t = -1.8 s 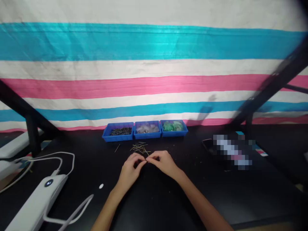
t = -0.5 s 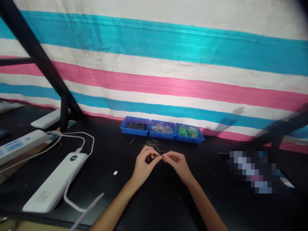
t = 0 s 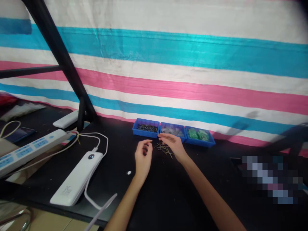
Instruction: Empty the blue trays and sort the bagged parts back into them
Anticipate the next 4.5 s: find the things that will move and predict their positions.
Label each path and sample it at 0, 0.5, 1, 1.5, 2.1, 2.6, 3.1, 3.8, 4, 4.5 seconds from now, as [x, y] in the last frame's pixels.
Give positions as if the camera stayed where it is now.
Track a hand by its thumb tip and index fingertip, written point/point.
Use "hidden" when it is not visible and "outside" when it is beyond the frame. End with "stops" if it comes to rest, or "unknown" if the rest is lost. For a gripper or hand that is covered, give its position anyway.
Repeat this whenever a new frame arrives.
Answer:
thin metal nail: hidden hidden hidden hidden [153, 150] [168, 153] [171, 153] [167, 148] [161, 133] hidden
left hand: [150, 144]/[152, 142] [152, 147]/[149, 137] [149, 147]/[148, 140] [151, 148]/[151, 140] [156, 151]/[156, 148] [167, 153]/[167, 152] [169, 153]/[167, 151] [152, 144]/[154, 143] [151, 144]/[153, 143] [157, 147]/[159, 147]
right hand: [162, 139]/[160, 135] [176, 150]/[174, 148] [179, 151]/[176, 149] [179, 151]/[176, 149] [178, 152]/[175, 150] [171, 158]/[167, 156] [176, 156]/[170, 156] [169, 148]/[167, 149] [164, 139]/[162, 134] [175, 155]/[173, 150]

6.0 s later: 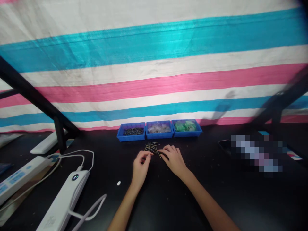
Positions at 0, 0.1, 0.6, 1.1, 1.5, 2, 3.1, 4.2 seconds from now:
thin metal nail: [159, 155] [159, 155] [159, 155] [160, 155] [160, 154] [160, 154] [155, 155] [141, 139]
left hand: [150, 155]/[153, 155] [149, 154]/[152, 155] [149, 154]/[152, 154] [149, 154]/[152, 154] [150, 154]/[154, 155] [156, 157]/[158, 155] [154, 156]/[155, 155] [141, 152]/[142, 148]
right hand: [162, 154]/[158, 151] [162, 154]/[158, 151] [165, 153]/[162, 152] [166, 152]/[160, 151] [166, 150]/[161, 150] [164, 148]/[162, 147] [155, 160]/[154, 162] [143, 143]/[141, 138]

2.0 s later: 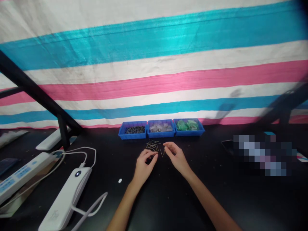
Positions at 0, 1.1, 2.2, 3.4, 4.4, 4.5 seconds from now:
thin metal nail: [161, 153] [156, 154] [143, 138] hidden hidden hidden
left hand: [157, 156]/[159, 154] [155, 155]/[156, 154] [142, 151]/[143, 147] [157, 160]/[161, 158] [156, 160]/[158, 160] [157, 160]/[158, 159]
right hand: [166, 148]/[163, 146] [156, 159]/[155, 161] [144, 142]/[142, 137] [162, 157]/[159, 154] [162, 158]/[160, 156] [162, 158]/[160, 156]

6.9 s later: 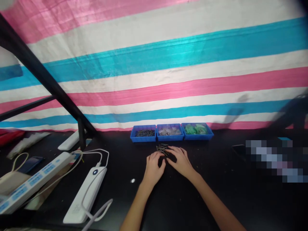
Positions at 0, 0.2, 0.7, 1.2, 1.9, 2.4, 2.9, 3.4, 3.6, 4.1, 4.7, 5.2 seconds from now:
thin metal nail: hidden hidden hidden hidden [170, 156] [171, 155] [166, 155] [165, 152] [164, 153] [163, 154] [159, 150] hidden
left hand: [163, 160]/[166, 157] [164, 160]/[168, 157] [158, 156]/[162, 154] [159, 155]/[162, 153] [158, 155]/[162, 154] [163, 156]/[165, 154] [167, 158]/[168, 159] [164, 155]/[164, 154] [164, 155]/[163, 154] [162, 154]/[162, 154] [149, 153]/[150, 149] [150, 153]/[151, 150]
right hand: [168, 159]/[166, 151] [169, 158]/[166, 152] [171, 156]/[167, 155] [171, 156]/[169, 151] [173, 157]/[168, 151] [172, 153]/[168, 150] [168, 154]/[165, 151] [168, 153]/[164, 150] [168, 154]/[165, 152] [164, 158]/[162, 158] [159, 149]/[159, 149] [161, 148]/[159, 142]

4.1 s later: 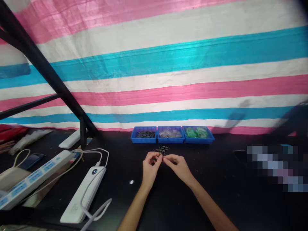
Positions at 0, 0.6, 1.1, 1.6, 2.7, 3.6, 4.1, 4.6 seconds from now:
left hand: [162, 157]/[162, 157] [149, 155]/[150, 151] [150, 154]/[151, 151] [156, 156]/[158, 155] [163, 162]/[165, 162] [161, 158]/[161, 156] [162, 157]/[162, 156] [164, 158]/[165, 157]
right hand: [164, 160]/[162, 160] [160, 151]/[159, 151] [161, 150]/[160, 144] [168, 160]/[165, 154] [167, 161]/[165, 158] [170, 161]/[166, 160] [167, 157]/[166, 157] [169, 155]/[165, 154]

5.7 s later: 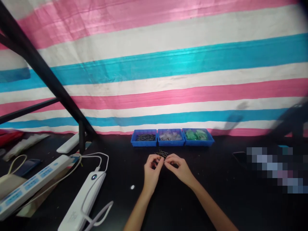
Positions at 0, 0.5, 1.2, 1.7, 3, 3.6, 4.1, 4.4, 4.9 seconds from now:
thin metal nail: [164, 161] [169, 152] hidden hidden hidden hidden hidden hidden hidden
left hand: [163, 159]/[162, 160] [153, 157]/[154, 155] [152, 158]/[153, 155] [160, 165]/[162, 160] [166, 162]/[166, 161] [165, 161]/[164, 160] [163, 160]/[163, 160] [165, 161]/[165, 161] [154, 157]/[155, 155]
right hand: [166, 164]/[165, 165] [169, 152]/[168, 151] [165, 153]/[164, 152] [171, 161]/[168, 161] [166, 166]/[164, 166] [166, 164]/[165, 164] [168, 163]/[166, 163] stops

